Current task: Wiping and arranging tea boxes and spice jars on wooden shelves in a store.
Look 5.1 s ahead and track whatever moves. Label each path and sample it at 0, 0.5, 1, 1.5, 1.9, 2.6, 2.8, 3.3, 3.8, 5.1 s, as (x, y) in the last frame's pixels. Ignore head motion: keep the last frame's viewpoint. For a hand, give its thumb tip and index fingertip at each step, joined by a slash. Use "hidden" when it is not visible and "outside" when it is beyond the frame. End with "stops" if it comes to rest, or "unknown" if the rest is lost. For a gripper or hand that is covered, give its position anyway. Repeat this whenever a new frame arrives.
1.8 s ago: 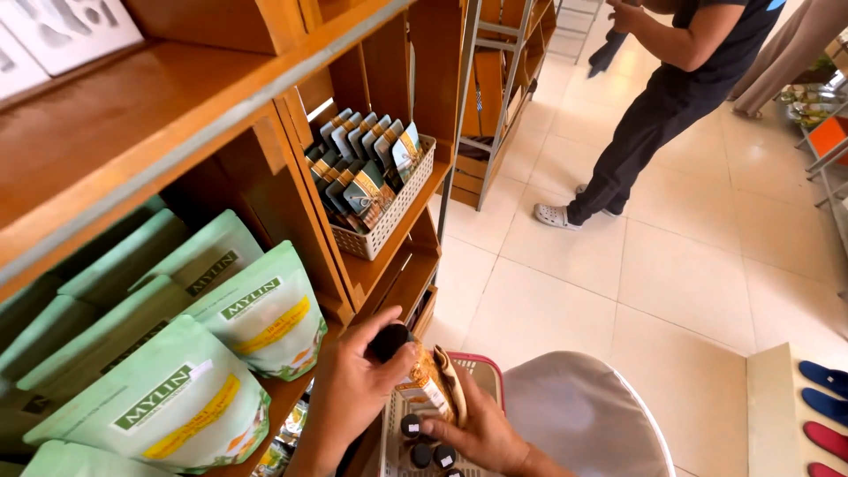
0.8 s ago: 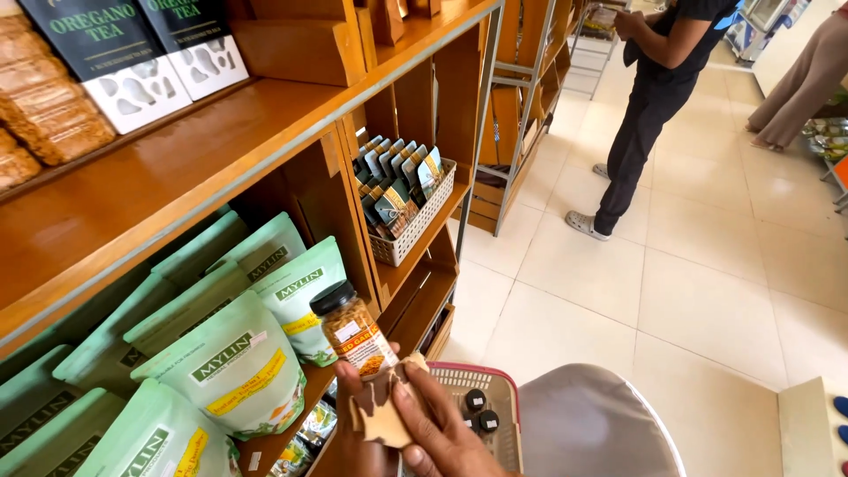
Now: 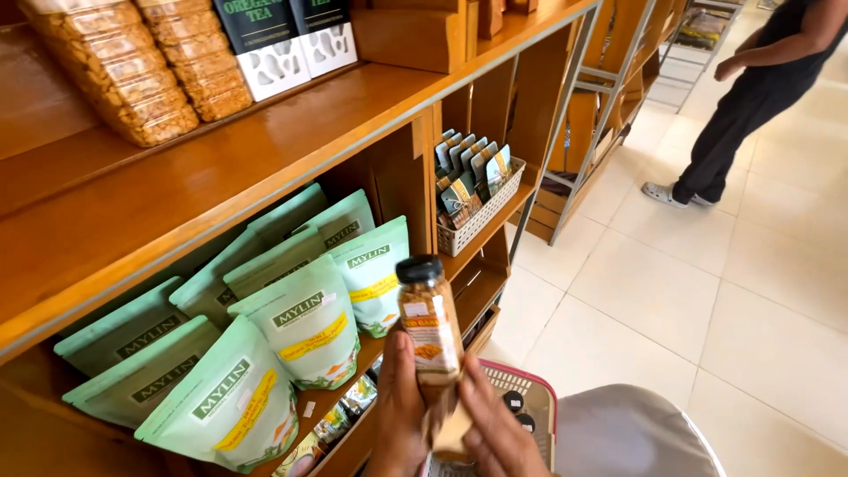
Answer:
tan cloth with brown spots: (450, 424) (451, 390) (486, 335) (512, 292) (331, 110) (63, 29) (96, 48) (96, 65) (94, 81) (504, 342)
fried garlic jar with black lid: (432, 338) (419, 343) (395, 364) (438, 269) outside outside outside outside outside hidden
left hand: (397, 339)/(426, 326) (407, 350)/(423, 326) (365, 340)/(389, 313) (443, 318)/(373, 199) (213, 129)/outside outside outside outside (22, 139)/(15, 108) (506, 378)/(488, 307)
right hand: (468, 431)/(461, 383) (458, 408)/(468, 351) (490, 365)/(468, 351) (449, 349)/(441, 251) outside (102, 96)/(75, 73) (136, 101)/(106, 89) (133, 113)/(108, 112) (118, 119)/(99, 125) (509, 355)/(491, 341)

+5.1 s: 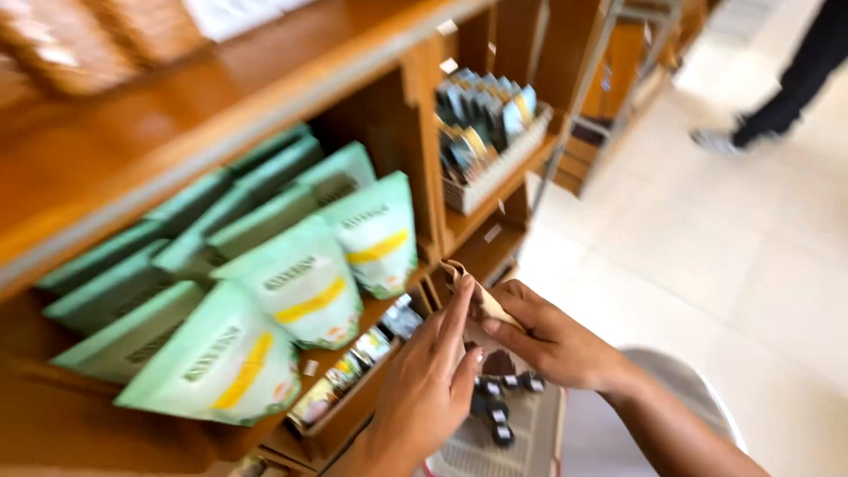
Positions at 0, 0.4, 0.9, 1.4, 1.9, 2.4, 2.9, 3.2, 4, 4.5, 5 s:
tan cloth with brown spots: (488, 315) (553, 381) (584, 431) (596, 438) (587, 434) (571, 360) (468, 367) (465, 305) (459, 307) (452, 389) (454, 316)
fried garlic jar with black lid: (529, 383) (532, 384) (533, 385) (540, 391) (539, 396) (514, 357) (448, 334) (459, 354) (447, 353) (426, 326) (450, 372)
left hand: (481, 355)/(463, 279) (520, 393)/(515, 361) (507, 412)/(501, 391) (502, 417)/(496, 399) (501, 412)/(495, 392) (524, 383)/(509, 347) (425, 327)/(462, 330) (438, 329)/(471, 323) (431, 329)/(467, 329) (403, 312)/(437, 311) (437, 346)/(462, 331)
right hand: (490, 329)/(475, 313) (556, 361)/(550, 353) (538, 401)/(540, 372) (549, 413)/(554, 391) (546, 398)/(557, 386) (537, 323)/(543, 327) (471, 384)/(456, 364) (485, 331)/(470, 312) (470, 342)/(455, 318) (465, 424)/(453, 410) (464, 349)/(454, 325)

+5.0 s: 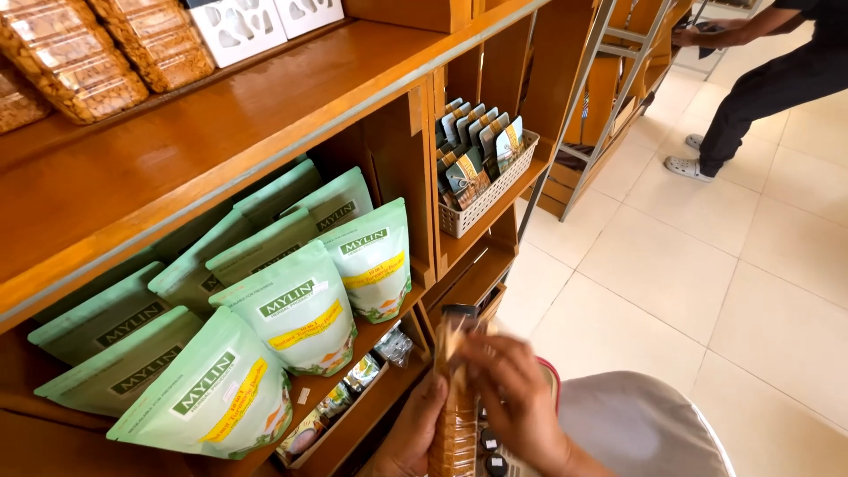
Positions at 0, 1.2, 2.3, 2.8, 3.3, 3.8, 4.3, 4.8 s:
tan cloth with brown spots: (461, 347) (470, 421) (640, 380) (194, 50) (196, 154) (204, 179) (218, 202) (459, 398)
fried garlic jar with black lid: (456, 404) (425, 376) (428, 261) hidden outside outside outside outside
left hand: (440, 376)/(463, 358) (392, 348)/(439, 341) (409, 394)/(342, 203) unknown
right hand: (471, 381)/(461, 357) (493, 429)/(485, 414) (472, 176)/outside outside outside outside (47, 17)/(48, 2) (437, 389)/(419, 348)

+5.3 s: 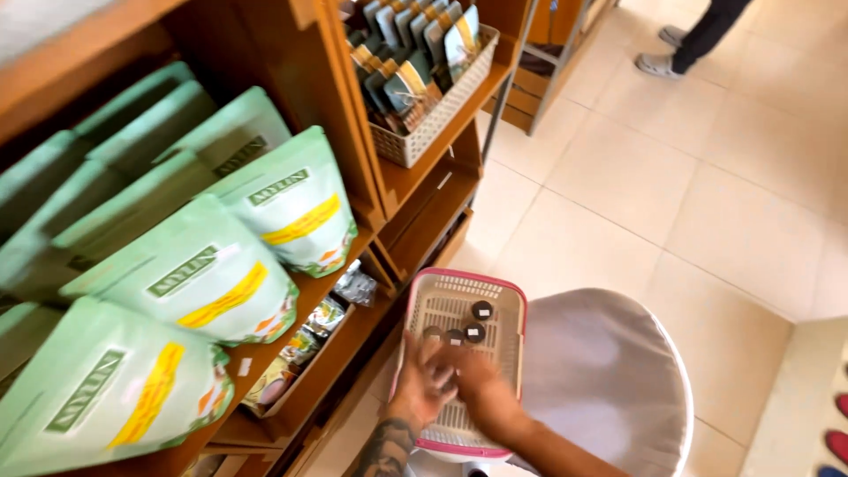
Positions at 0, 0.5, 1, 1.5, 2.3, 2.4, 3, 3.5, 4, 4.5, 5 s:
tan cloth with brown spots: (457, 371) (541, 370) (523, 335) (588, 289) (413, 294) (417, 310) (381, 339) (424, 297) (448, 316) hidden outside
fried garlic jar with black lid: (478, 314) (478, 314) (474, 310) (510, 274) (423, 321) (390, 293) (339, 298) (396, 331) (319, 369) hidden hidden
left hand: (401, 335)/(432, 340) (434, 345)/(445, 351) (434, 347)/(442, 351) (456, 340)/(448, 325) (383, 301)/(424, 288) (375, 315)/(398, 288) (309, 309)/(328, 256) (357, 318)/(408, 303) (303, 381)/(332, 285) unknown
right hand: (473, 371)/(459, 341) (499, 321)/(506, 334) (471, 316)/(480, 309) (519, 281)/(525, 264) (431, 307)/(423, 276) (414, 347)/(408, 322) (395, 352)/(393, 314) (417, 225)/(378, 178) (433, 224)/(411, 179) unknown

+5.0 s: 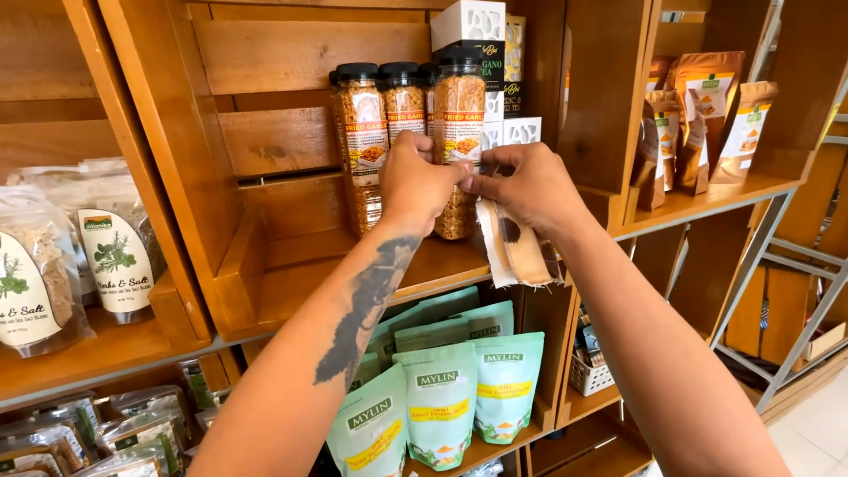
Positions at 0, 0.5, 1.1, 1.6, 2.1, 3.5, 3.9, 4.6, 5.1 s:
tan cloth with brown spots: (517, 248) (514, 248) (516, 251) (586, 298) outside outside outside outside outside
fried garlic jar with black lid: (458, 143) (457, 150) (457, 150) (494, 233) stops
left hand: (466, 163)/(436, 145) (453, 179)/(429, 153) (469, 183)/(434, 162) (499, 213)/(468, 162) outside/(577, 461) outside outside outside outside
right hand: (466, 185)/(475, 170) (465, 188)/(474, 173) (467, 187)/(473, 177) (564, 191)/(559, 165) (595, 476)/(606, 428) outside outside outside outside

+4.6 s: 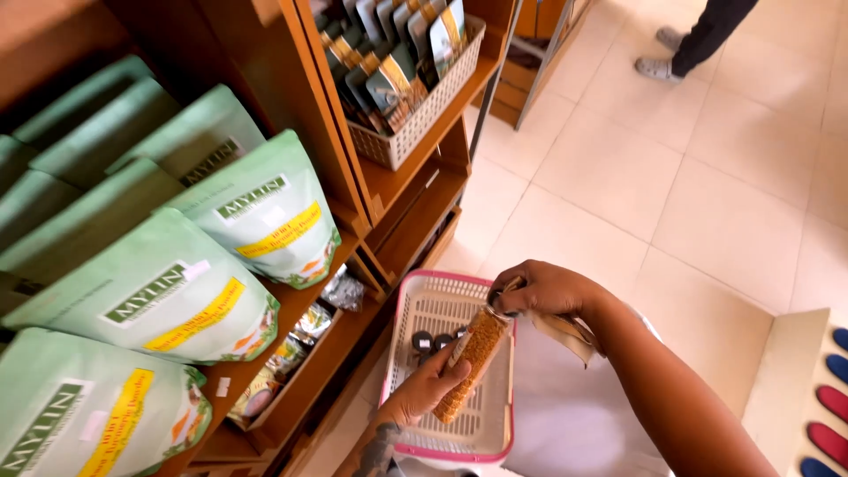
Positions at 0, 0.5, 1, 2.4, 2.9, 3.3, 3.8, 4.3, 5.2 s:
tan cloth with brown spots: (559, 327) (408, 395) (474, 291) (436, 347) (408, 395) (399, 469) hidden outside outside
fried garlic jar with black lid: (470, 363) (425, 314) (438, 382) (399, 379) (297, 375) hidden hidden hidden hidden
left hand: (467, 364)/(470, 339) (402, 329)/(445, 315) (408, 345)/(460, 356) (418, 404)/(397, 323) (339, 388)/(302, 315) unknown
right hand: (502, 312)/(494, 305) (412, 371)/(411, 332) (490, 240)/(460, 227) (440, 318)/(431, 248) (401, 408)/(403, 345) (302, 475)/(337, 302) unknown

